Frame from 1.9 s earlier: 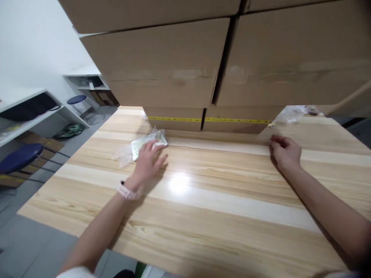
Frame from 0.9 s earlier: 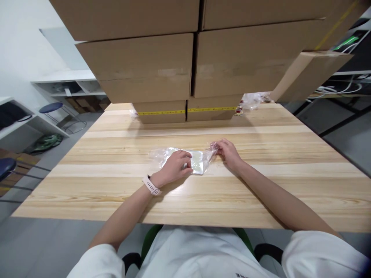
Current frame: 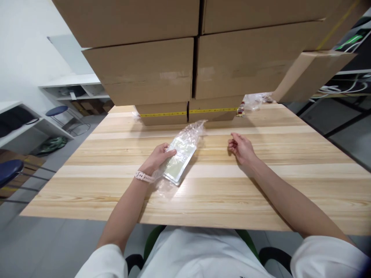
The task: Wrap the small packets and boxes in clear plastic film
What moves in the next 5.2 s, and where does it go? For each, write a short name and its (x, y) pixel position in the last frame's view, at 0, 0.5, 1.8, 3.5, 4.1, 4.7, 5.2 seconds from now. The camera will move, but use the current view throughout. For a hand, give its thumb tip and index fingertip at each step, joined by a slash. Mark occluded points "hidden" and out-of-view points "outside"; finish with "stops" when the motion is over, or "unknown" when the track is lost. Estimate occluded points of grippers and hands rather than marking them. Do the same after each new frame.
green and silver foil packets: (179, 160) (197, 164) (210, 171) (232, 146) (230, 145) (228, 144) (250, 135)
clear plastic film: (185, 148) (194, 173) (203, 167) hidden (191, 153) (188, 152) (197, 151)
left hand: (181, 152)/(175, 152) (194, 159)/(188, 152) (187, 152)/(186, 158) unknown
right hand: (227, 132)/(229, 137) (197, 159)/(195, 157) (211, 167)/(201, 161) (206, 161)/(207, 150) unknown

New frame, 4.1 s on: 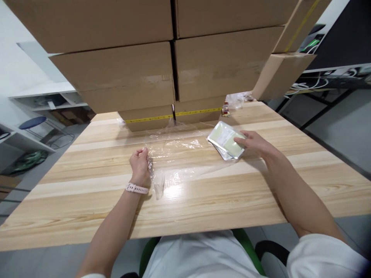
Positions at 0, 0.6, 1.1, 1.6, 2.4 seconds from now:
green and silver foil packets: (217, 145) (215, 144) (235, 133) (255, 128) (226, 134)
clear plastic film: (180, 157) (176, 156) (185, 154) (196, 157) (221, 122)

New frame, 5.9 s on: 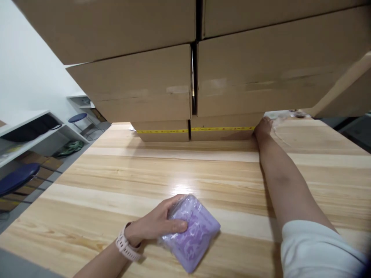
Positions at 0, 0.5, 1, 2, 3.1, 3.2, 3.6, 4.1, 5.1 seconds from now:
purple packets: (192, 232) (193, 228) (184, 228) (234, 178) (238, 193) stops
small red and white boxes: hidden hidden hidden (188, 220) (198, 214) (202, 213) (205, 206) (190, 226) (187, 225)
clear plastic film: hidden hidden hidden (191, 228) (166, 211) (164, 209) (166, 196) (171, 200) (184, 220)
clear plastic film: (176, 230) (177, 228) (173, 217) (208, 182) (203, 195) stops
left hand: (189, 229)/(196, 210) (189, 226)/(197, 210) (184, 220)/(190, 188) (189, 234)/(195, 197) (160, 191)/(156, 189) (148, 181)/(143, 183) (139, 173)/(153, 171) (186, 223)/(192, 220) (187, 223)/(184, 217)

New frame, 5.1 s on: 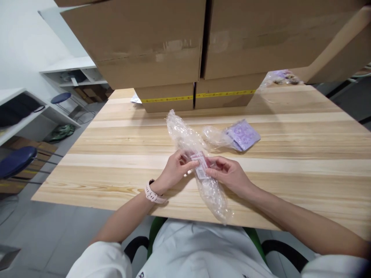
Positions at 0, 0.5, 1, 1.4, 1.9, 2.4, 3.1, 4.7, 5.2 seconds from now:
small red and white boxes: (201, 165) (198, 162) (200, 166) (201, 165) (203, 166) (201, 171) (190, 161) (187, 162) (187, 163)
clear plastic film: (198, 162) (205, 175) (206, 172) (206, 170) (206, 172) (211, 177) (214, 163) (262, 134) (255, 152)
left hand: (202, 162)/(198, 160) (194, 149)/(201, 157) (197, 153)/(202, 161) (206, 165)/(202, 157) (201, 158)/(202, 158) (208, 168)/(209, 163) (195, 156)/(194, 151) (194, 163)/(195, 151) (194, 154)/(192, 153)
right hand: (203, 172)/(201, 163) (210, 160)/(207, 164) (205, 168)/(209, 170) (211, 164)/(212, 168) (208, 167)/(202, 154) (205, 172)/(198, 167) (228, 145)/(226, 152) (345, 106)/(321, 111) unknown

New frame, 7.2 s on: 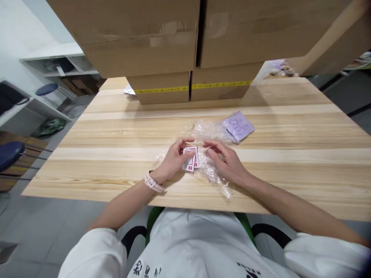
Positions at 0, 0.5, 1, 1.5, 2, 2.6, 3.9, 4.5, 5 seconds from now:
purple packets: (238, 127) (238, 127) (238, 127) (238, 127) (238, 127) (224, 126) (167, 136) (196, 135) (184, 155)
small red and white boxes: (191, 158) (203, 168) (300, 145) (275, 106) (258, 80) stops
clear plastic film: (212, 170) (218, 173) (280, 134) (286, 84) (267, 83) stops
clear plastic film: (210, 131) (210, 131) (210, 131) (210, 131) (210, 131) (204, 125) (187, 169) (203, 165) (183, 174)
left hand: (199, 150)/(193, 140) (204, 167)/(203, 147) (196, 151)/(195, 151) (197, 151)/(196, 155) (195, 149)/(195, 153) (193, 148)/(193, 146) (162, 127)/(164, 126) (189, 145)/(187, 129) (185, 141)/(185, 139)
right hand: (206, 153)/(202, 144) (201, 179)/(190, 164) (288, 151)/(290, 140) (267, 80)/(273, 84) (280, 92)/(276, 91) (228, 136)/(230, 127) (206, 164)/(203, 156) (195, 149)/(195, 128) (192, 151)/(192, 143)

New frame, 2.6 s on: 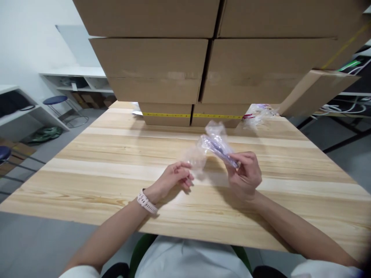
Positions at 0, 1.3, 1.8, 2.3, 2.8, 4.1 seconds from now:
purple packets: (222, 153) (169, 156) (197, 158) (184, 176) (189, 164) (193, 167)
clear plastic film: (204, 150) (184, 191) (201, 189) (181, 197) (192, 174) (197, 200)
left hand: (193, 170)/(193, 168) (165, 147)/(166, 146) (190, 167)/(188, 152) (186, 162)/(186, 161) (196, 179)/(196, 163) (189, 167)/(185, 156)
right hand: (225, 162)/(227, 154) (206, 187)/(202, 179) (195, 171)/(195, 151) (192, 173)/(192, 165) unknown

